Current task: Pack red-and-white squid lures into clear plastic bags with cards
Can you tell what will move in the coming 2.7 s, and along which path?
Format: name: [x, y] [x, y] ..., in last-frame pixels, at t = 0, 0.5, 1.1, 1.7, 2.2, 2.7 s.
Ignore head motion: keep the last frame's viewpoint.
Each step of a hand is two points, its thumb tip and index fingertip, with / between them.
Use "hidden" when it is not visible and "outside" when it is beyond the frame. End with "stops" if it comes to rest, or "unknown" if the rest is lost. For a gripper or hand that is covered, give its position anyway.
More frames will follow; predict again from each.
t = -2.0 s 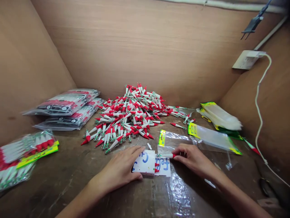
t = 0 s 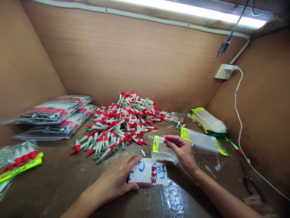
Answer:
red-and-white squid lure: [161, 139] [160, 141] [160, 142] [159, 155] [152, 161] hidden
left hand: [135, 188]/[142, 157] [136, 188]/[142, 158] [135, 187]/[141, 156] [136, 180]/[139, 154] stops
right hand: [167, 142]/[166, 137] [167, 142]/[165, 140] [166, 143]/[164, 143] [163, 153]/[165, 155] [152, 161]/[149, 161] [152, 163]/[149, 163]

